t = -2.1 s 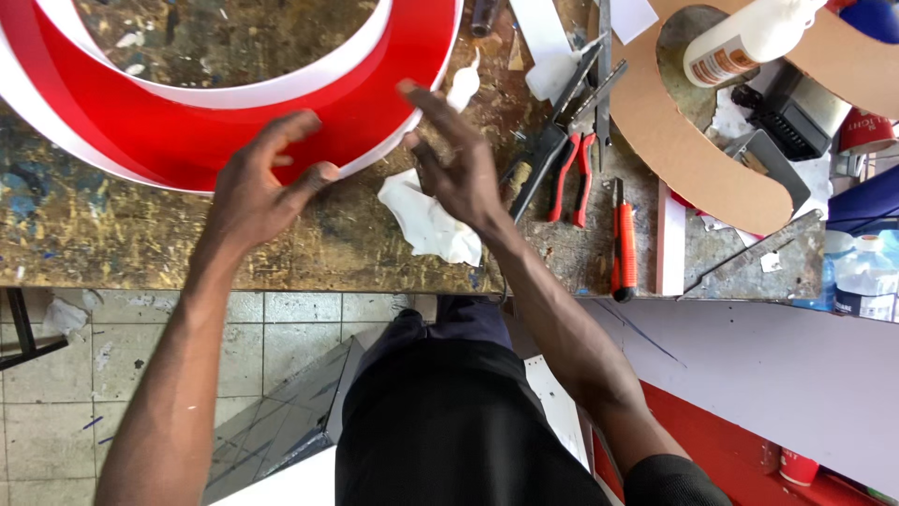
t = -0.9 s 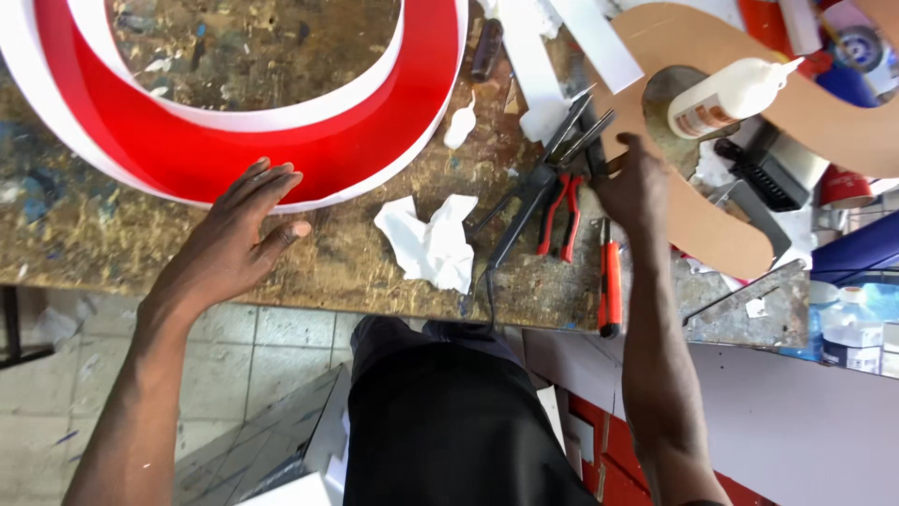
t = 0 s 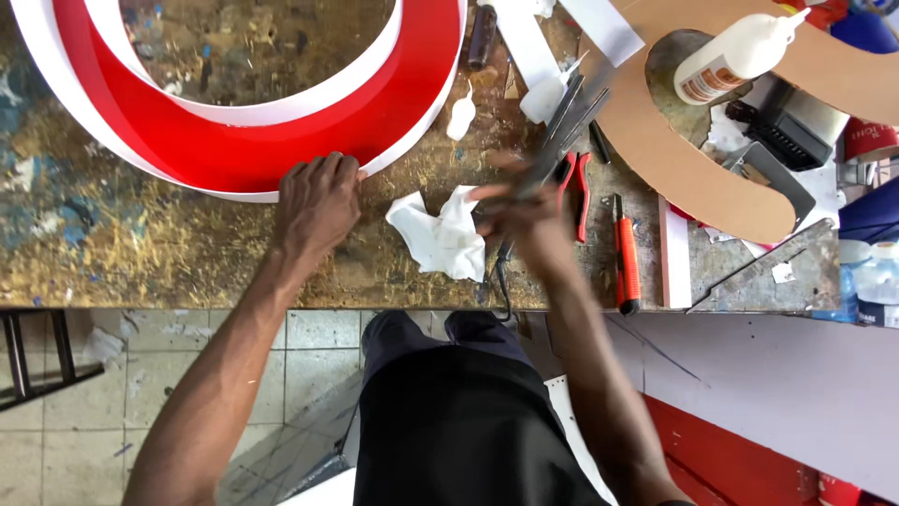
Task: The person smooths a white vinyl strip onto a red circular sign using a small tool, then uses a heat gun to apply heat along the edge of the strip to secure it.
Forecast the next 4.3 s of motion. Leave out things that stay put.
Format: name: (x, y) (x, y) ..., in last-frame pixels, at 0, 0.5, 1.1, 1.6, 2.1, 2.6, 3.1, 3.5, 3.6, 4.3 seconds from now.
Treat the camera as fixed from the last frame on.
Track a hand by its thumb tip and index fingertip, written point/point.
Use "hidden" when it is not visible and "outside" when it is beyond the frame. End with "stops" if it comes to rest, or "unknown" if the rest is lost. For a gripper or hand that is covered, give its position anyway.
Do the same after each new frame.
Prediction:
red and white ring-shaped sign: (253, 152) (276, 206) (303, 208) (308, 241) (326, 225) (339, 167) (344, 155) (354, 149) (349, 144) (360, 145)
flat metal file: (562, 134) (434, 178) (424, 157) (415, 135) (409, 137) (416, 125) (419, 138) (420, 123) (414, 134) (417, 98)
left hand: (359, 177)/(349, 178) (390, 205)/(386, 205) (410, 193)/(422, 176) (402, 179)/(402, 162) (401, 160)/(405, 142) (396, 163)/(400, 150) (395, 171)/(402, 157) (392, 171)/(395, 151) (385, 168)/(387, 150) (398, 146)/(407, 143)
right hand: (488, 201)/(472, 177) (410, 249)/(424, 225) (396, 221)/(412, 193) (412, 210)/(410, 170) (397, 215)/(410, 166) (400, 214)/(401, 172) (399, 223)/(395, 182) (403, 198)/(404, 160) (402, 224)/(392, 187) (403, 179)/(400, 128)

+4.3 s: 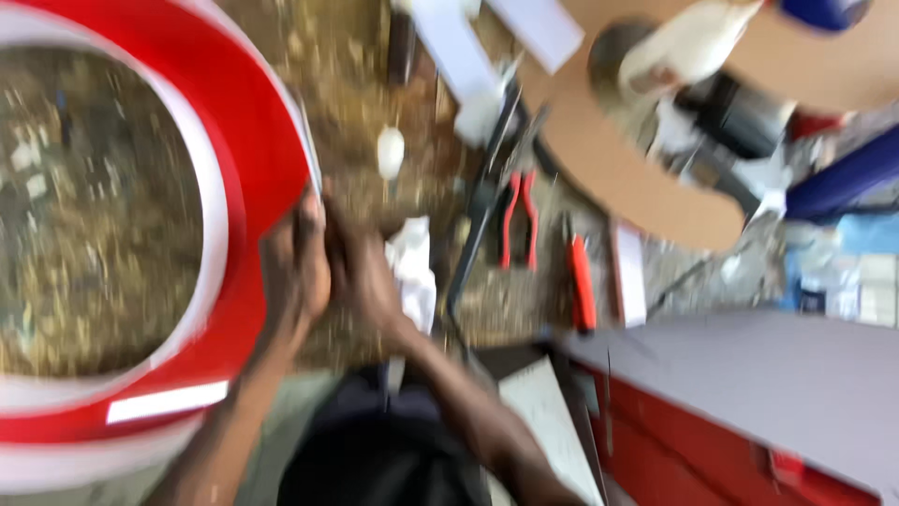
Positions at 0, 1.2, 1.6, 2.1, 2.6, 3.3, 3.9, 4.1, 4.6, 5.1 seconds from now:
red and white ring-shaped sign: (260, 197) (260, 173) (252, 174) (260, 185) (252, 173) (250, 162) (249, 179) (249, 169) (244, 173) (211, 156)
flat metal file: (310, 155) (318, 193) (317, 167) (308, 149) (303, 146) (297, 133) (297, 146) (297, 135) (304, 160) (277, 129)
left hand: (305, 197)/(322, 179) (312, 204)/(307, 178) (302, 203)/(304, 175) (323, 209)/(309, 164) (324, 200)/(303, 155) (299, 179)/(290, 138) (303, 190)/(295, 146) (302, 189)/(295, 147) (329, 192)/(291, 138) (287, 215)/(291, 167)
right hand: (318, 229)/(308, 169) (331, 285)/(327, 228) (319, 257)/(307, 221) (327, 228)/(307, 172) (322, 239)/(305, 183) (328, 224)/(306, 172) (316, 217)/(301, 166) (317, 222)/(289, 199) (335, 231)/(311, 183) (302, 236)/(293, 170)

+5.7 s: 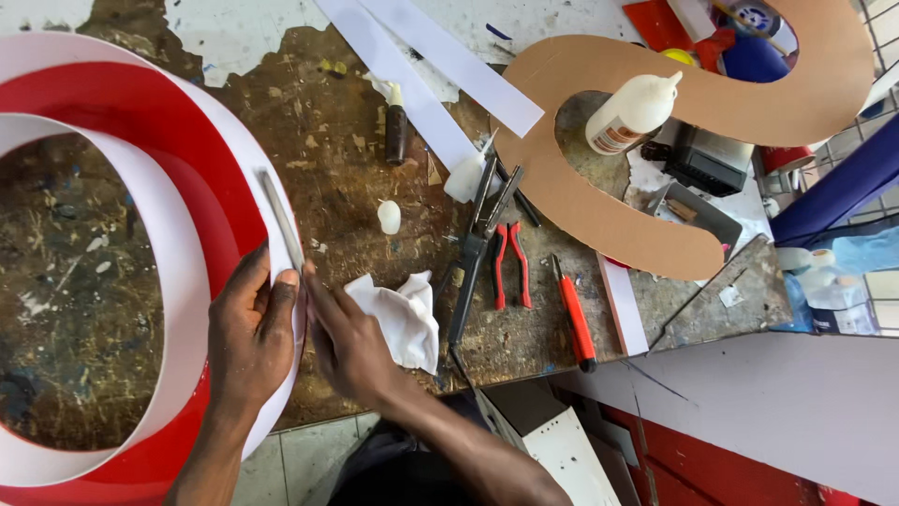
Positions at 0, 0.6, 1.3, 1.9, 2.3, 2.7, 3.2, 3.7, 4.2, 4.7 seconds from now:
red and white ring-shaped sign: (232, 225) (228, 239) (248, 228) (260, 233) (268, 229) (276, 229) (263, 218) (259, 223) (284, 236) (279, 224)
flat metal file: (282, 222) (322, 251) (304, 212) (321, 206) (327, 208) (328, 206) (318, 202) (317, 211) (341, 222) (334, 217)
left hand: (286, 272)/(292, 235) (295, 283)/(294, 235) (305, 272)/(297, 226) (326, 269)/(314, 228) (335, 269)/(326, 226) (340, 272)/(328, 235) (329, 262)/(324, 221) (324, 270)/(324, 231) (346, 286)/(339, 245) (333, 282)/(318, 245)
right hand: (314, 319)/(297, 272) (323, 332)/(309, 313) (329, 300)/(321, 258) (333, 278)/(321, 237) (341, 267)/(327, 227) (346, 272)/(328, 246) (340, 271)/(311, 254) (336, 281)/(325, 237) (352, 287)/(342, 247) (355, 283)/(344, 243)

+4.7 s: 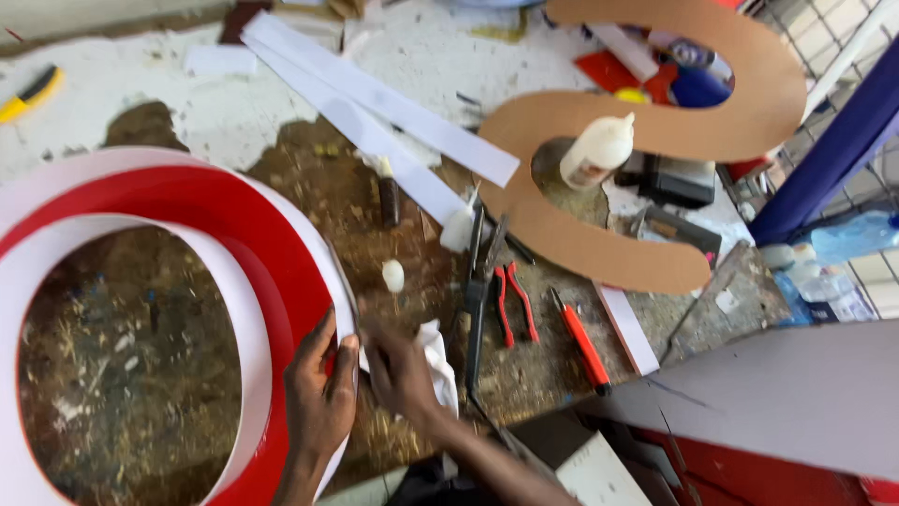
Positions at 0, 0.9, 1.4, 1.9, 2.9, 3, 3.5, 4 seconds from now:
red and white ring-shaped sign: (295, 295) (281, 327) (282, 324) (281, 319) (279, 323) (278, 317) stops
flat metal file: (343, 281) (325, 303) (319, 298) (315, 284) (346, 335) stops
small white glue bottle: (393, 275) (393, 275) (393, 275) (393, 275) (397, 272) (400, 270) (394, 308) (373, 303)
left hand: (349, 342)/(332, 309) (332, 347)/(323, 319) (326, 345)/(320, 313) (326, 340)/(320, 307) (333, 361)/(323, 337) (333, 355)/(319, 334) (331, 350)/(327, 332) (334, 350)/(326, 341)
right hand: (369, 340)/(356, 304) (346, 342)/(342, 317) (333, 352)/(327, 321) (329, 335)/(322, 305) (381, 278)/(395, 247) (391, 276)/(394, 254) (379, 322)/(392, 295) (356, 313)/(369, 292)

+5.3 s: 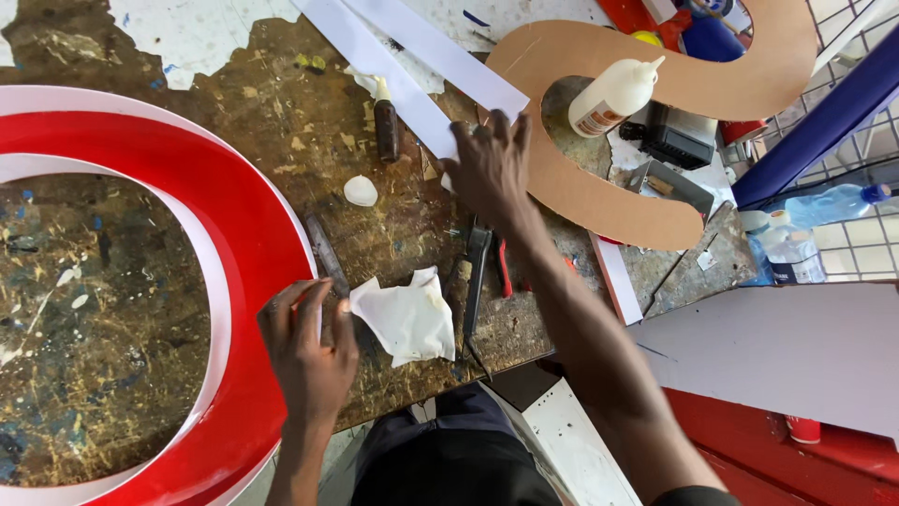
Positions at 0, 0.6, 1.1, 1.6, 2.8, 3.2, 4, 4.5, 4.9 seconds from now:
small translucent glue bottle: (452, 180) (430, 185) (434, 217) (388, 239) (367, 254) (363, 256) (398, 232) (406, 175) (402, 166)
left hand: (342, 301)/(328, 282) (313, 313)/(301, 295) (318, 302)/(309, 286) (323, 294)/(312, 281) (324, 295)/(316, 291) stops
right hand: (445, 159)/(454, 125) (430, 198)/(418, 137) (427, 220)/(433, 179) (369, 251)/(387, 228) (352, 268)/(365, 242) (348, 269)/(360, 245) (391, 243)/(402, 223) (402, 187)/(396, 163) (420, 183)/(421, 138)

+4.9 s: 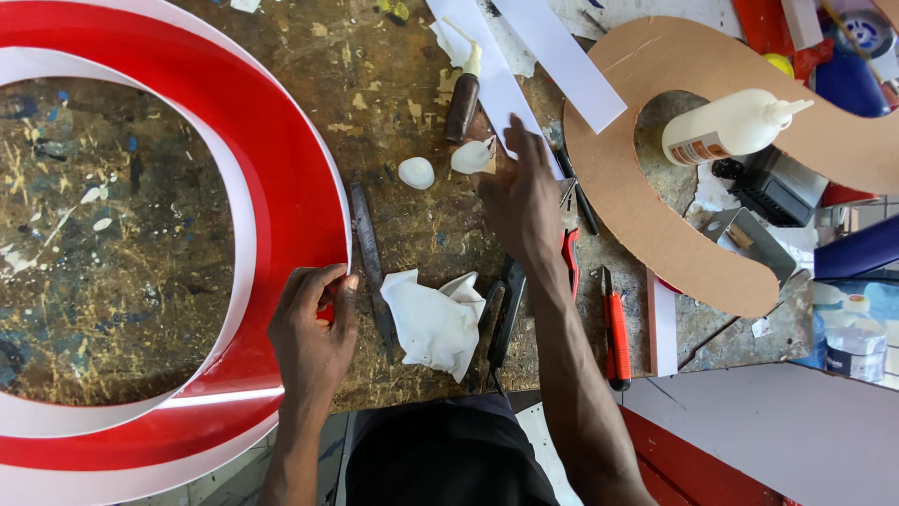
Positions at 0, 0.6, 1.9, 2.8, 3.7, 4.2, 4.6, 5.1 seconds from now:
red and white ring-shaped sign: (299, 225) (295, 222) (256, 252) (290, 230) (300, 224) (303, 218) stops
dark brown bottle with cream nozzle: (462, 103) (466, 101) (342, 247) hidden (435, 246) (450, 233) (434, 230) (437, 228)
left hand: (352, 277)/(346, 267) (351, 278)/(349, 268) (291, 337)/(236, 264) (347, 328)/(340, 295) (350, 262)/(342, 251) (346, 259)/(351, 254) stops
right hand: (486, 180)/(501, 130) (472, 72)/(493, 61) (304, 266)/(353, 277) (342, 211)/(373, 238) (446, 228)/(449, 212) (405, 263)/(399, 254) (430, 235)/(427, 223) (424, 247)/(420, 239)

